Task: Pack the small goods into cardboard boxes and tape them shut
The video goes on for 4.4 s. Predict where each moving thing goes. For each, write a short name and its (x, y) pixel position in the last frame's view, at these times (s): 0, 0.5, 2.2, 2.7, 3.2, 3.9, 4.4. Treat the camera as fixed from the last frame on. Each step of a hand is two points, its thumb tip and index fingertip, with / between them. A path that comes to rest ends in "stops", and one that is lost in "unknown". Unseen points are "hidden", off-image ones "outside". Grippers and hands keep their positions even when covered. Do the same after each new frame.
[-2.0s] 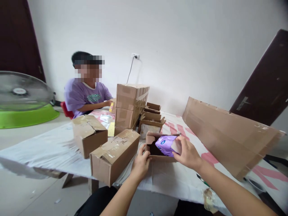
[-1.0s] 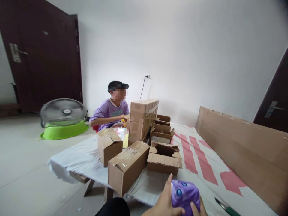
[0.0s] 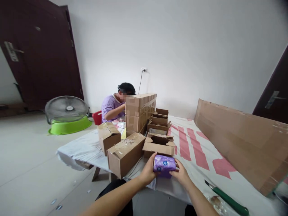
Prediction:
purple tissue pack: (165, 165) (160, 155) (156, 132) stops
small cardboard box with black print: (126, 154) (126, 154) (127, 149) (152, 152) (169, 161) (163, 162) (162, 162)
long cardboard box with shiny tape: (109, 136) (109, 136) (109, 136) (109, 136) (109, 136) (105, 137) (109, 156)
left hand: (158, 173)/(156, 153) (155, 161)/(150, 147) (115, 145)/(113, 142) (142, 154)/(142, 149) (130, 139)/(125, 132) (113, 134)/(103, 136) (100, 164)/(98, 158)
right hand: (171, 170)/(172, 158) (165, 168)/(166, 160) (150, 134)/(151, 133) (162, 150)/(162, 149) (174, 176)/(179, 171) (173, 177)/(176, 172) (174, 177)/(176, 172)

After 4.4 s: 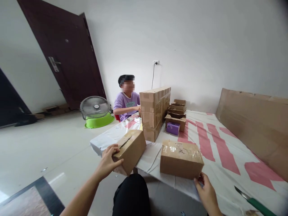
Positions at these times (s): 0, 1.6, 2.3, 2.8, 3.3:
small cardboard box with black print: (181, 160) (184, 160) stops
long cardboard box with shiny tape: (129, 151) (139, 147) stops
green utility knife: (256, 203) (256, 203) (246, 181) (162, 143) (191, 150)
left hand: (121, 158)/(119, 152) (166, 148)/(165, 144) (167, 149)/(168, 146) stops
right hand: (195, 178)/(197, 172) (232, 184)/(233, 180) (254, 185)/(251, 180) (180, 147)/(170, 143) (206, 152)/(195, 151)

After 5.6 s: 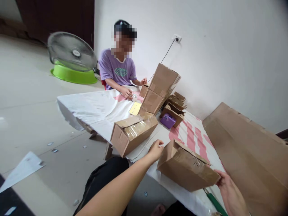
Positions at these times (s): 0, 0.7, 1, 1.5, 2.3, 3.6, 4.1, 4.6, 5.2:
left hand: (162, 146)/(164, 145) (176, 156)/(177, 152) (176, 156)/(176, 154) (177, 157)/(175, 158) (177, 157)/(176, 157) (177, 157)/(176, 155) stops
right hand: (224, 177)/(214, 169) (213, 177)/(210, 168) (208, 170)/(205, 165) (207, 167)/(206, 171) (205, 171)/(206, 172) (205, 167)/(205, 170) (203, 171)/(202, 173) (207, 173)/(204, 174) (210, 171)/(206, 170)

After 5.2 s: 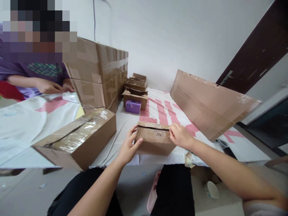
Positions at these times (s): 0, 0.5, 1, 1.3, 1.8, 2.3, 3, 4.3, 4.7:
left hand: (142, 138)/(143, 134) (142, 137)/(144, 135) (142, 138)/(144, 134) (142, 138)/(144, 135) (142, 138)/(144, 133) (142, 138)/(144, 133) (143, 138)/(144, 135) (137, 141)/(142, 146) (145, 147)/(143, 148)
right hand: (172, 132)/(170, 133) (169, 135)/(167, 136) (171, 134)/(170, 137) (168, 135)/(167, 137) (171, 134)/(168, 135) (185, 130)/(184, 131) (190, 165)/(188, 160) (173, 140)/(174, 147) (167, 148)/(165, 136)

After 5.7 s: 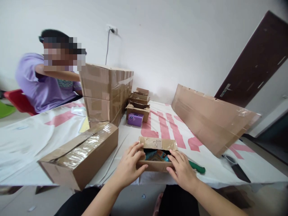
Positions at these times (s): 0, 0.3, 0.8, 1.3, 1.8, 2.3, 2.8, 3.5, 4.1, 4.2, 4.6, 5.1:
right hand: (169, 167)/(167, 157) (170, 167)/(167, 159) (169, 146)/(166, 144) (168, 147)/(166, 146) (168, 147)/(167, 146) (168, 147)/(167, 146) (168, 144)/(167, 144) (170, 145)/(169, 146) stops

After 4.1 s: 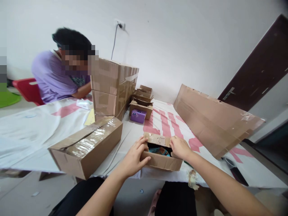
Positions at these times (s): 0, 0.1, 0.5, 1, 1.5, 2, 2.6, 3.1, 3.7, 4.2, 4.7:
left hand: (148, 157)/(149, 152) (148, 157)/(149, 152) (147, 157)/(149, 153) (148, 157)/(148, 152) (148, 157)/(148, 153) (149, 156)/(150, 152) (149, 154)/(149, 145) (151, 159)/(158, 153) (152, 159)/(158, 154) (151, 155)/(154, 148) (148, 157)/(153, 149)
right hand: (171, 143)/(171, 144) (171, 143)/(170, 144) (173, 142)/(171, 143) (171, 143)/(171, 145) (179, 148)/(180, 152) (193, 174)/(194, 177) (179, 155)/(176, 151) (160, 145)/(163, 143) (161, 146)/(158, 146) (144, 146)/(139, 136) (169, 151)/(168, 151)

